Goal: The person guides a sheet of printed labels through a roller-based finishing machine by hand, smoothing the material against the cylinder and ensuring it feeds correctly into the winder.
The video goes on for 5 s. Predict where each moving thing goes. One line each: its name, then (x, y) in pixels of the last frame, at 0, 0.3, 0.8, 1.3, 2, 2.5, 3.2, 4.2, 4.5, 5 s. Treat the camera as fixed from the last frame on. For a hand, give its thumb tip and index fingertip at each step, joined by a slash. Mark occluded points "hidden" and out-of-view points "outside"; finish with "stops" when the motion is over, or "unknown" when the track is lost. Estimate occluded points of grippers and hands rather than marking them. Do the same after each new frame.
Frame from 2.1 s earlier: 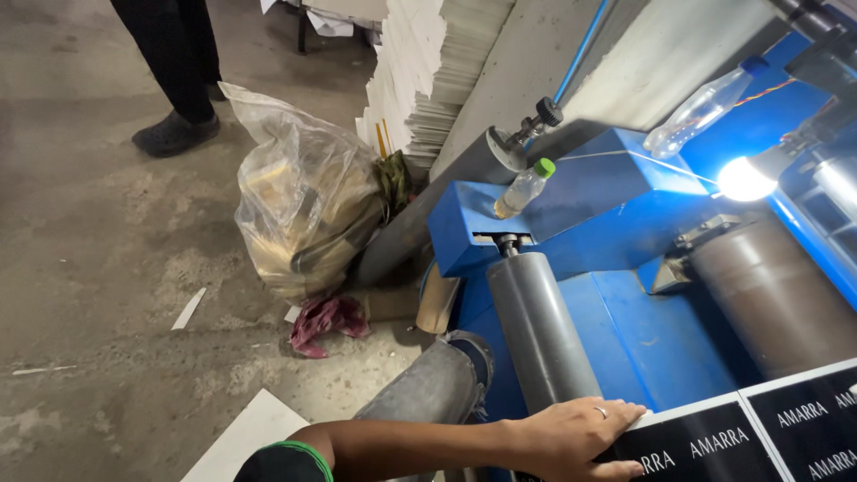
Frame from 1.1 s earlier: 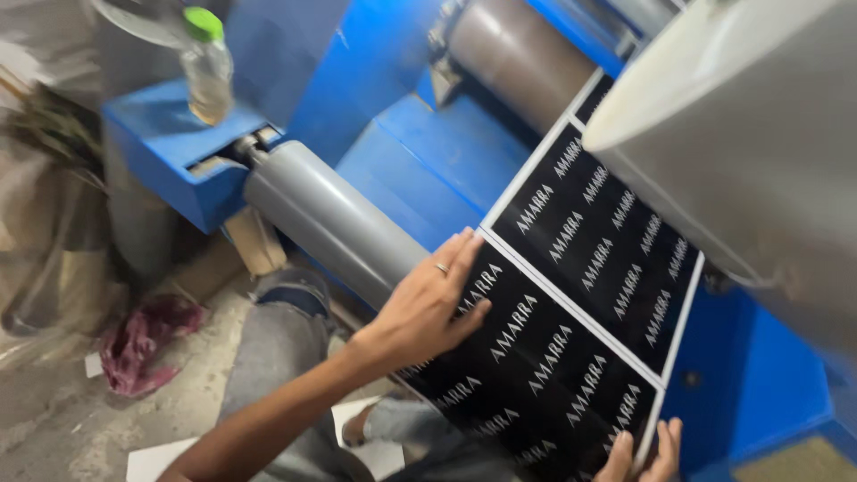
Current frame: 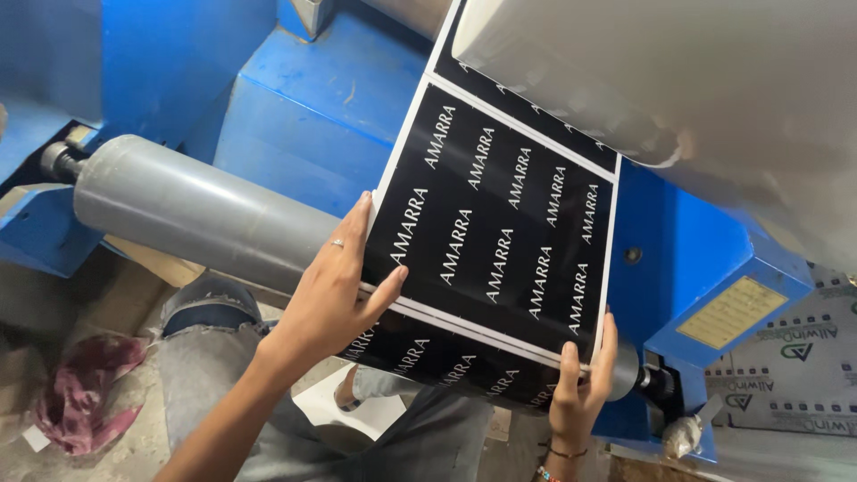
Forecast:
black AMARRA printed label sheet: (489, 254) (494, 259) (474, 245) (487, 243) (494, 255) (486, 266) (484, 249) (492, 248) (480, 254) (482, 248)
left hand: (401, 274)/(359, 194) (401, 278)/(354, 201) (449, 174)/(413, 112) (434, 211)/(403, 150) (417, 284)/(391, 223) (392, 336)/(373, 285) (409, 205)/(372, 135) (427, 251)/(428, 165) (422, 233)/(416, 166) (417, 279)/(413, 217)
right hand: (571, 349)/(606, 314) (599, 334)/(635, 302) (580, 227)/(603, 205) (573, 260)/(600, 231) (565, 327)/(593, 294) (554, 379)/(588, 349) (566, 286)/(579, 268) (593, 309)/(617, 284) (560, 292)/(578, 257) (558, 332)/(575, 297)

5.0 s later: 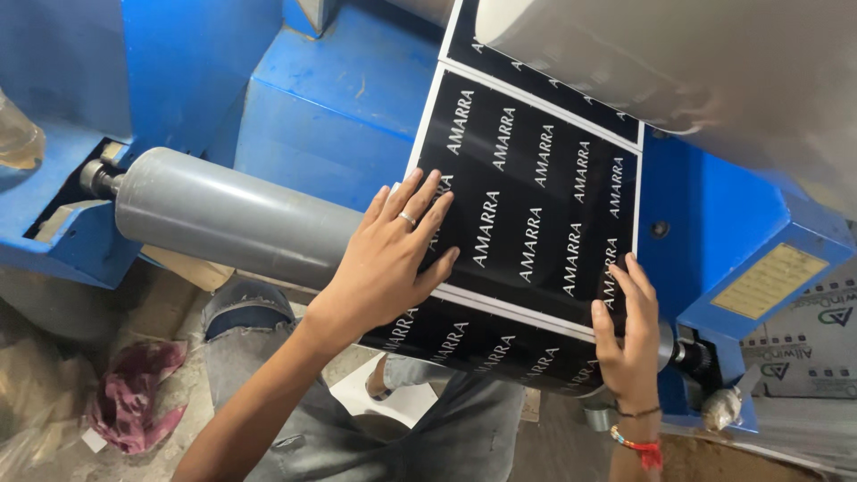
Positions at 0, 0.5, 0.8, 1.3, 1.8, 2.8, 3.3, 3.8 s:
left hand: (453, 256)/(445, 194) (467, 225)/(459, 163) (442, 252)/(443, 202) (430, 229)/(429, 211) (454, 247)/(445, 184) (463, 215)/(453, 158) (449, 265)/(445, 209) (428, 313)/(427, 265)
right hand: (596, 302)/(611, 266) (598, 274)/(613, 237) (586, 294)/(601, 260) (608, 303)/(612, 283) (569, 304)/(592, 262) (598, 273)/(612, 238) (588, 309)/(605, 272) (573, 350)/(599, 318)

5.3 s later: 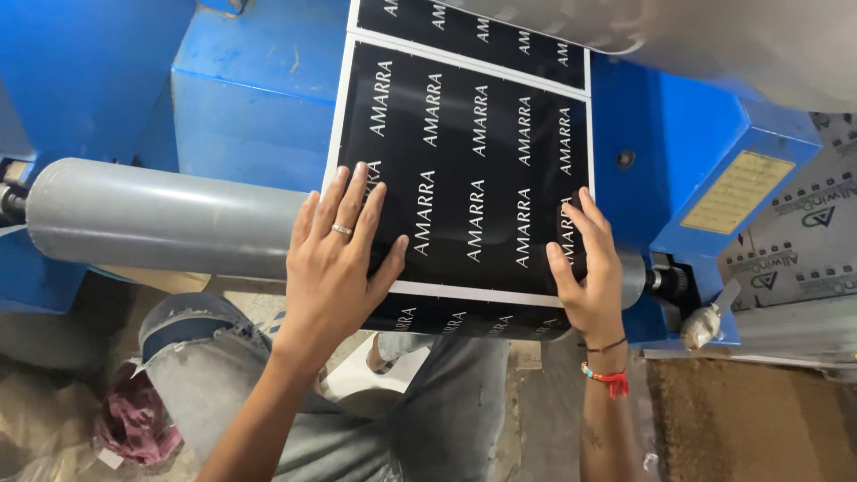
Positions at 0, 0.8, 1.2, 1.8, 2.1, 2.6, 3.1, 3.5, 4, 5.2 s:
black AMARRA printed label sheet: (469, 181) (463, 197) (472, 184) (468, 199) stops
left hand: (400, 238)/(376, 183) (376, 293)/(367, 269) (426, 130)/(393, 65) (417, 201)/(396, 138) (413, 234)/(393, 170) (405, 212)/(381, 178) (404, 178)/(375, 117) (395, 213)/(370, 157) (390, 268)/(366, 212) (410, 221)/(390, 165)
right hand: (552, 245)/(566, 206) (564, 288)/(581, 258) (564, 176)/(583, 133) (549, 236)/(561, 186) (550, 264)/(563, 216) (567, 260)/(583, 224) (550, 204)/(562, 162) (546, 235)/(557, 194) (547, 282)/(561, 242) (535, 245)/(549, 193)

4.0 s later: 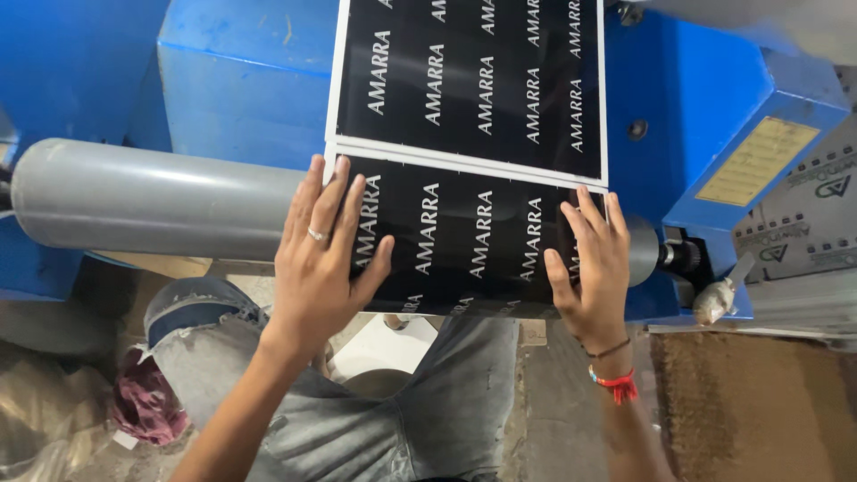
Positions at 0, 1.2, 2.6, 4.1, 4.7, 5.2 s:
black AMARRA printed label sheet: (469, 167) (467, 167) (470, 146) (475, 138) (466, 145) (468, 149)
left hand: (384, 238)/(356, 179) (404, 188)/(379, 127) (405, 122)/(377, 56) (410, 105)/(375, 30) (395, 185)/(363, 114) (362, 216)/(352, 143)
right hand: (549, 249)/(564, 207) (537, 210)/(551, 155) (555, 159)/(567, 106) (558, 160)/(570, 102) (542, 223)/(548, 171) (563, 244)/(575, 194)

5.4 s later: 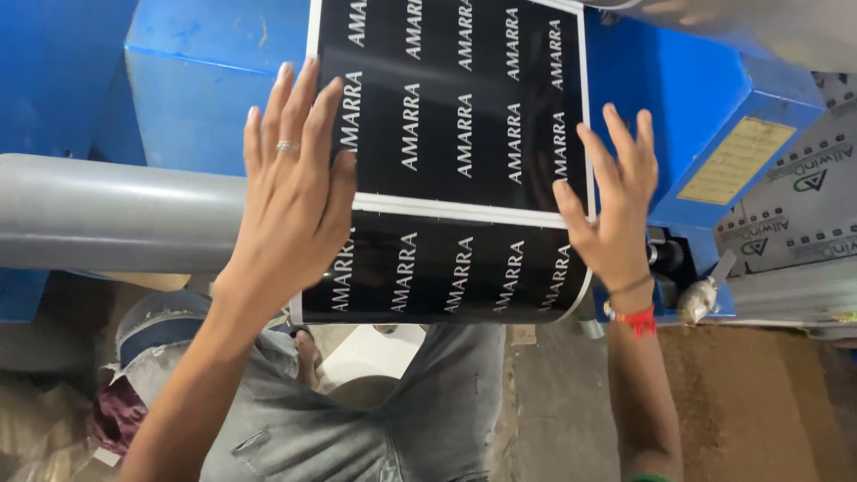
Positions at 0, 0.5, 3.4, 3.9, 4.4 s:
black AMARRA printed label sheet: (449, 167) (452, 174) outside (313, 24) (416, 105)
left hand: (344, 164)/(332, 90) (383, 207)/(359, 136) (382, 102)/(379, 53) (342, 179)/(344, 131) (347, 225)/(333, 170)
right hand: (558, 186)/(580, 134) (530, 231)/(537, 179) unknown

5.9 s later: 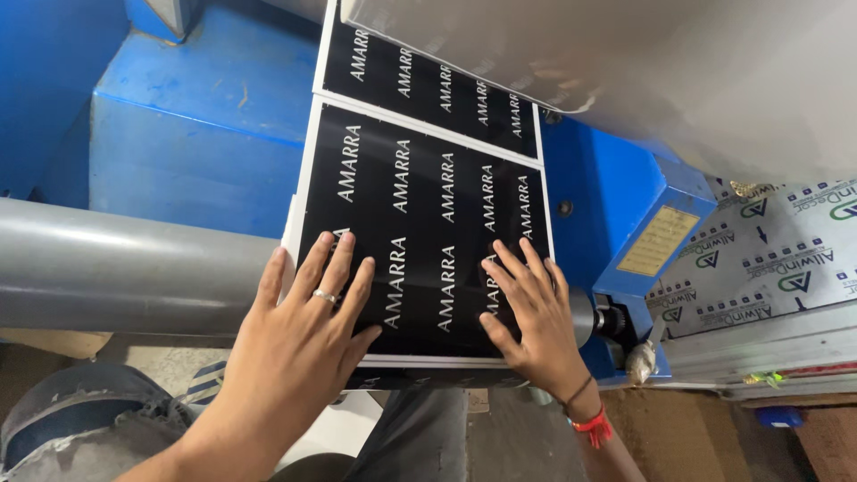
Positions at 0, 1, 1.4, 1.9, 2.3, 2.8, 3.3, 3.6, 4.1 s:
black AMARRA printed label sheet: (422, 221) (413, 225) (421, 229) (418, 231) (414, 224) (404, 226) (423, 231) (391, 212) (402, 237)
left hand: (373, 330)/(366, 256) (356, 263)/(330, 192) (361, 298)/(335, 230) (345, 322)/(337, 313) (392, 319)/(400, 275) (326, 283)/(348, 228) (344, 255)/(329, 199) (376, 316)/(364, 238) (408, 357)/(432, 285)
right hand: (482, 316)/(486, 262) (485, 236)/(484, 194) (490, 267)/(492, 223) (490, 314)/(492, 268) (458, 335)/(455, 287) (493, 255)/(482, 211) (511, 254)/(511, 211) (415, 338)/(403, 270) (463, 321)/(468, 250)

